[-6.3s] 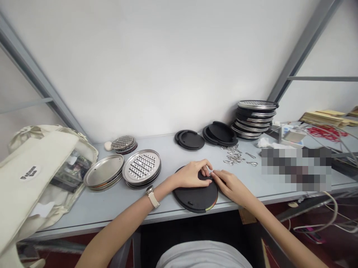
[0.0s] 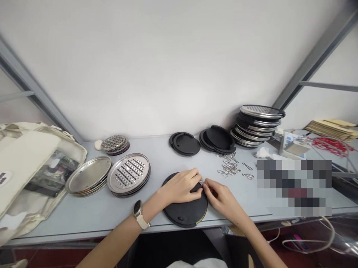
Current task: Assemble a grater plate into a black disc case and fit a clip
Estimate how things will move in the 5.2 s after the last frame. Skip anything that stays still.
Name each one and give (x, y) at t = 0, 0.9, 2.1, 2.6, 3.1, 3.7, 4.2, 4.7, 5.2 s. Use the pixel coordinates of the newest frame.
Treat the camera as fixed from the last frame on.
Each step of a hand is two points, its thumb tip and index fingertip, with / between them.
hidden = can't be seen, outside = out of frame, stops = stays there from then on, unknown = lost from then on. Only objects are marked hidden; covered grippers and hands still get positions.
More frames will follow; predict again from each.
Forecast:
left hand: (200, 189)/(198, 186) (183, 231)/(189, 202) stops
right hand: (203, 185)/(208, 195) (204, 186)/(203, 186) (203, 189)/(200, 185) (203, 189)/(199, 184) (203, 189)/(200, 185) (203, 189)/(197, 183) (203, 189)/(198, 183) stops

